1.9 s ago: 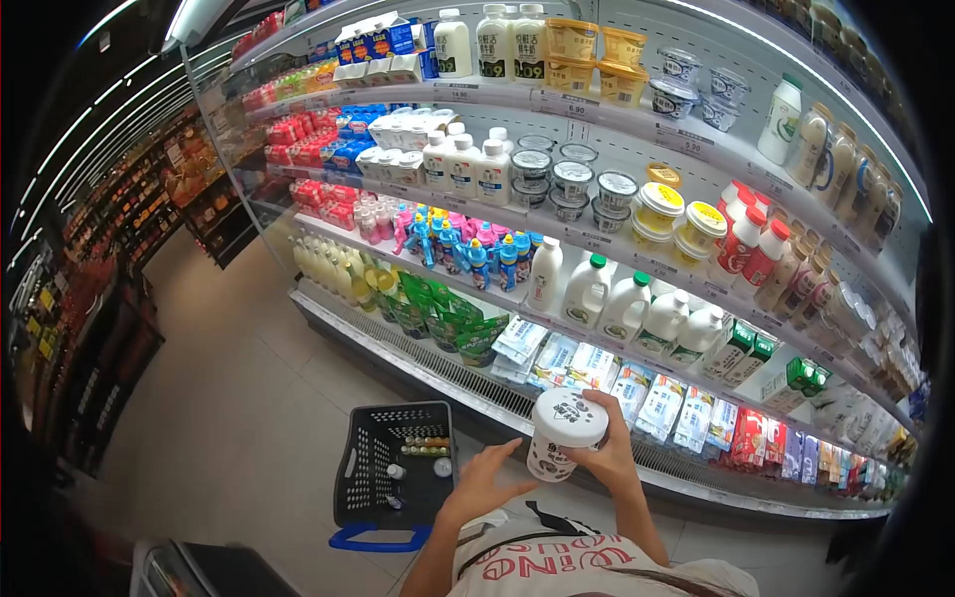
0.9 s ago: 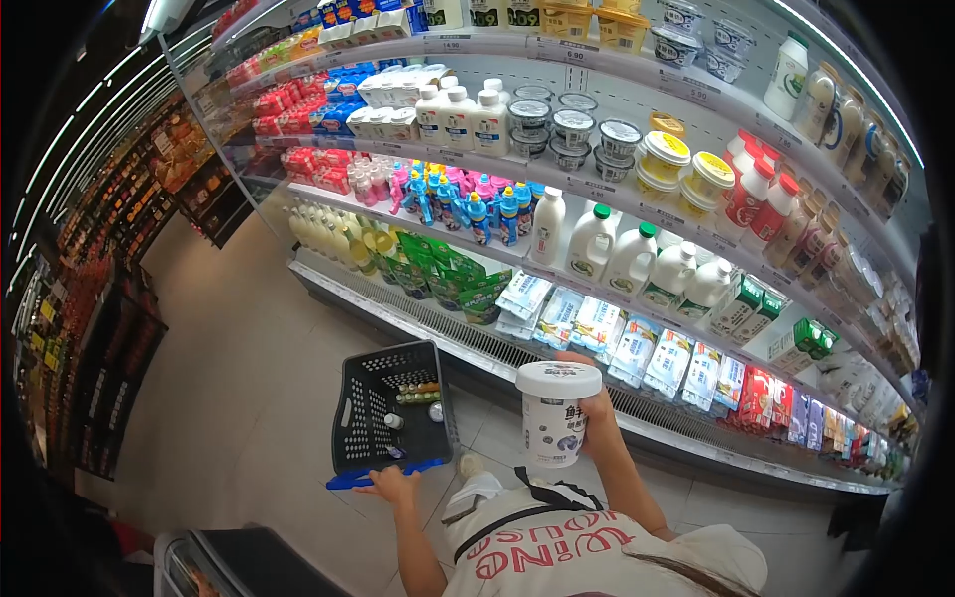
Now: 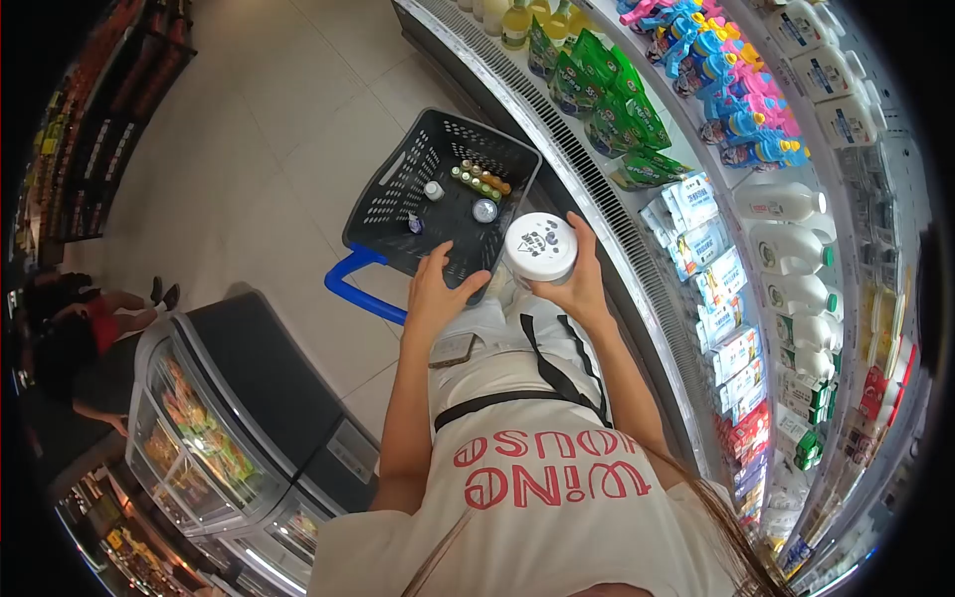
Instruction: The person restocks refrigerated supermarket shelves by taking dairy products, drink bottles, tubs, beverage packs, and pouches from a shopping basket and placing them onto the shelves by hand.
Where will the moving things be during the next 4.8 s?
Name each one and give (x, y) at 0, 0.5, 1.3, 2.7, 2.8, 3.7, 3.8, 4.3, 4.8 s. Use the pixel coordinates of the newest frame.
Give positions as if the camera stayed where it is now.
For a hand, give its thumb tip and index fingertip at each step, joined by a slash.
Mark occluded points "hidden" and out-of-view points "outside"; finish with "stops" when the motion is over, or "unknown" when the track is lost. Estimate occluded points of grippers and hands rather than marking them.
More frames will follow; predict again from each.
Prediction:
large white yogurt tub: (539, 251) (457, 226) (451, 213) stops
small blue-white yogurt cup: (483, 210) (483, 210) (487, 212) (696, 231) (724, 246) hidden hidden hidden hidden
left hand: (487, 275)/(453, 248) (477, 224)/(438, 216) (489, 222)/(480, 193) (694, 291)/(743, 213) (721, 294)/(775, 225) unknown
right hand: (532, 281)/(572, 216) (548, 269)/(563, 247) (584, 280)/(588, 274) (754, 269)/(738, 235) (781, 297)/(764, 258) unknown

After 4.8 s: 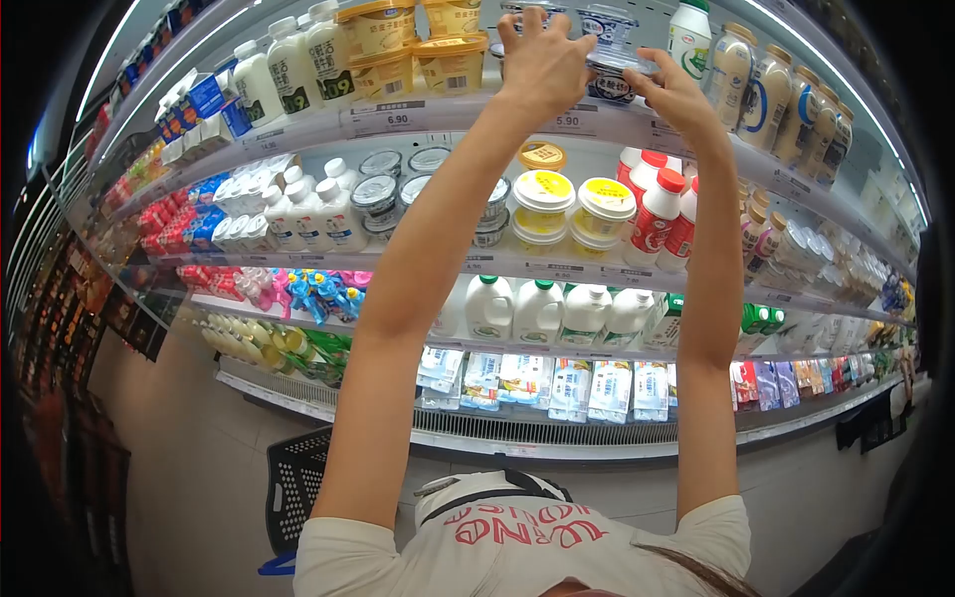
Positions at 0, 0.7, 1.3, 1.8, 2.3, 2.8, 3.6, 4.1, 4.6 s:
black shopping basket with blue handle: (301, 490) (301, 490) (279, 504) (262, 478) (232, 452) (266, 463) stops
white milk bottle with green 0.09 label: (319, 492) (319, 492) (319, 492) (319, 492) (319, 492) (319, 492) (254, 444) (195, 352) (201, 322)
left hand: (582, 67)/(589, 28) (353, 573)/(330, 571) (268, 563)/(252, 564) (240, 541)/(226, 541) (222, 519)/(209, 520) (277, 470)/(269, 476) (234, 436)/(233, 434) (146, 331)/(162, 326) (146, 319)/(165, 301)
right hand: (622, 73)/(636, 57) (479, 461)/(480, 455) (312, 574)/(298, 551) (284, 546)/(279, 543) (262, 506)/(258, 503) (306, 452)/(309, 453) (262, 421)/(264, 418) (180, 367)/(191, 347) (163, 364)/(180, 339)

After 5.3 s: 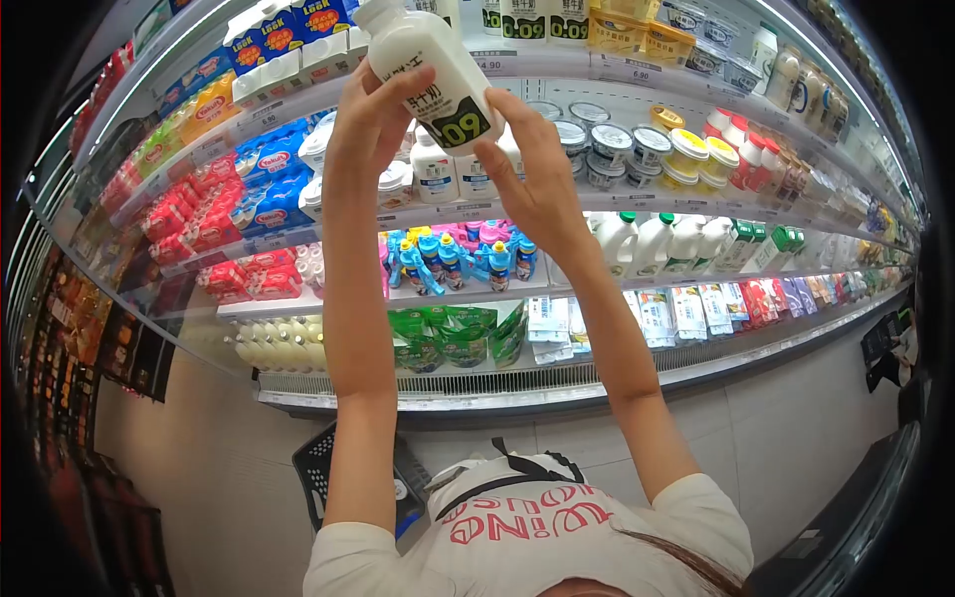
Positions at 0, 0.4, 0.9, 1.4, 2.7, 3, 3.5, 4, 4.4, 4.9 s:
white milk bottle with green 0.09 label: (430, 72) outside outside outside outside outside outside stops
left hand: (422, 70)/(424, 41) outside outside outside outside outside outside (434, 57)/(402, 24) (362, 547)/(357, 555) (353, 552)/(343, 548)
right hand: (474, 152)/(496, 95) (505, 25)/(503, 17) (477, 20)/(492, 22) outside (436, 23)/(477, 13) (440, 34)/(482, 26) (498, 26)/(552, 21) (528, 71)/(565, 61) (457, 447)/(453, 438) (390, 549)/(371, 542)

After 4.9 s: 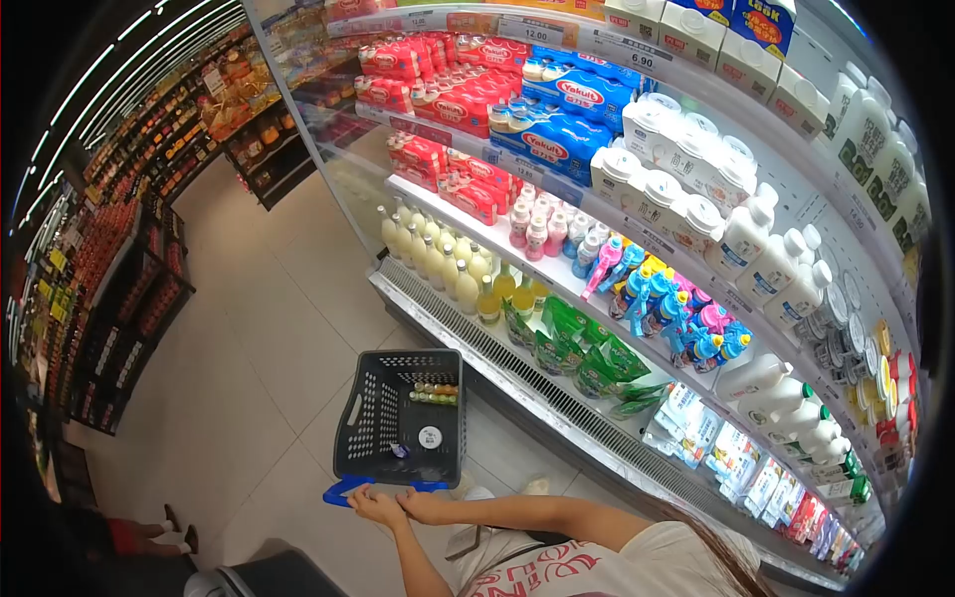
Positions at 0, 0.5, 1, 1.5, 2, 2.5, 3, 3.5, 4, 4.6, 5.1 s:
black shopping basket with blue handle: (403, 418) (359, 394) (323, 372) (307, 352) (334, 359) (329, 352) (338, 364) (279, 232) stops
green Yakult multipack: (433, 398) (433, 398) (433, 398) (433, 398) (433, 398) (433, 398) (433, 398) (433, 398) (369, 349) (326, 345) (299, 289)
left hand: (373, 498)/(366, 488) (339, 458)/(337, 457) (306, 423)/(305, 430) (280, 410)/(281, 410) (368, 392)/(363, 396) (374, 395)/(375, 400) (373, 396)/(374, 401) (386, 355)/(383, 365) (393, 348)/(397, 354) (352, 350)/(361, 354) (310, 332)/(327, 320)
right hand: (407, 515)/(395, 498) (365, 476)/(350, 461) (340, 442)/(331, 431) (343, 409)/(338, 402) (490, 462)/(492, 467) (468, 446)/(473, 449) (491, 451)/(494, 455) (499, 479)/(500, 481) (489, 454)/(492, 457) (496, 443)/(502, 445) (420, 286)/(428, 292)

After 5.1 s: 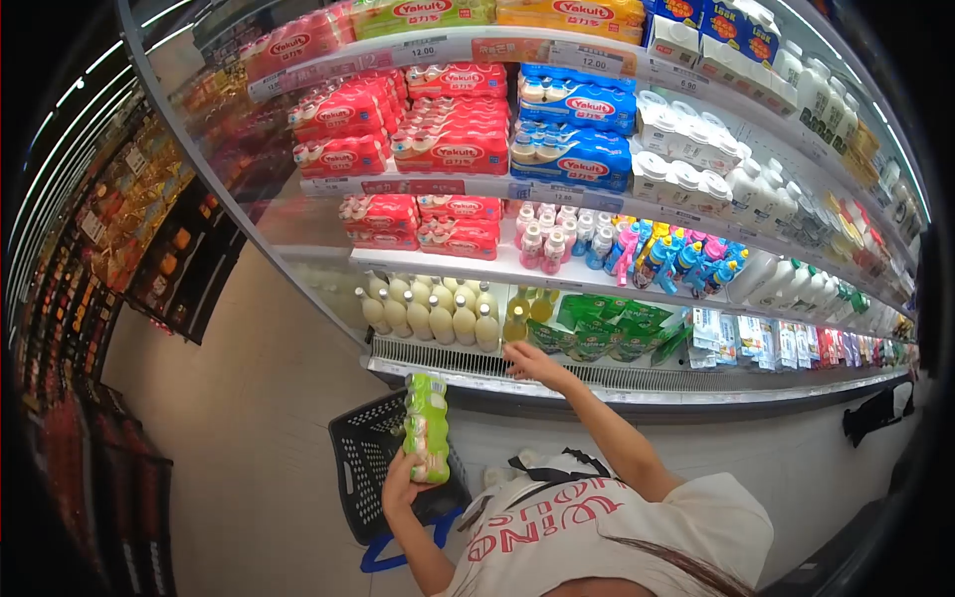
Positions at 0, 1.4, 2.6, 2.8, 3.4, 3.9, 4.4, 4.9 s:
green Yakult multipack: (427, 428) (514, 183) (400, 3) (397, 4) (411, 6) hidden hidden hidden
left hand: (420, 461)/(420, 437) (516, 258)/(488, 227) (356, 30)/(338, 17) (355, 29)/(336, 15) (369, 28)/(362, 1) (336, 316)/(328, 298) (423, 449)/(418, 454) (427, 410)/(424, 419)
right hand: (509, 349)/(504, 351) (506, 290)/(531, 179) outside outside (456, 13)/(488, 5) (514, 223)/(521, 204) (611, 468)/(615, 469) (597, 464)/(599, 466)

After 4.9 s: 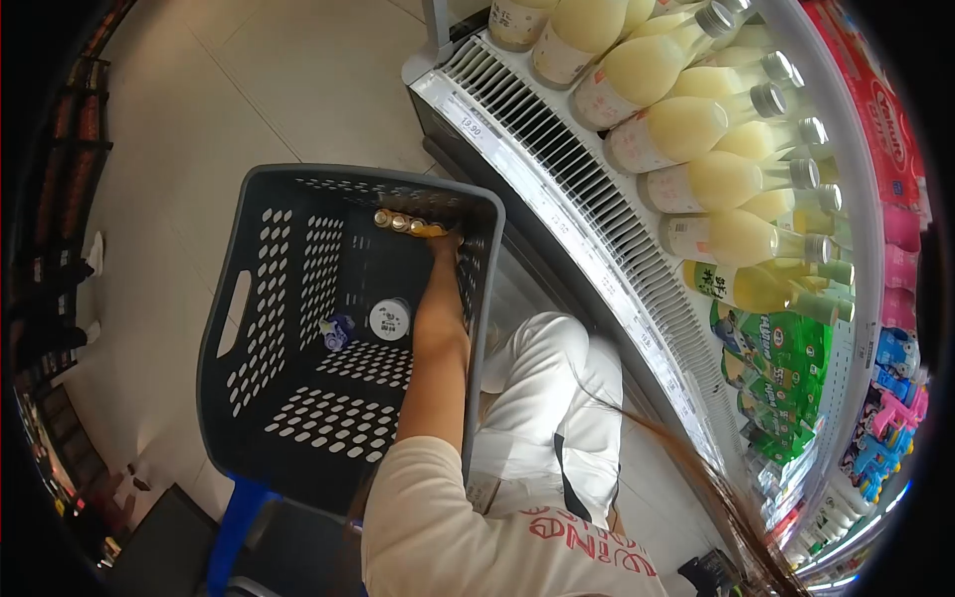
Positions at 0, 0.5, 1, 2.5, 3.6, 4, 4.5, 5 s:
black shopping basket with blue handle: (351, 336) (351, 336) (351, 336) (351, 336) (351, 336) (351, 336) (351, 336) (334, 362)
orange Yakult multipack: (413, 225) (393, 281) hidden hidden hidden hidden hidden hidden
left hand: (459, 220)/(442, 228) (383, 297)/(386, 291) unknown
right hand: (608, 485)/(606, 485) (653, 460)/(651, 457) unknown

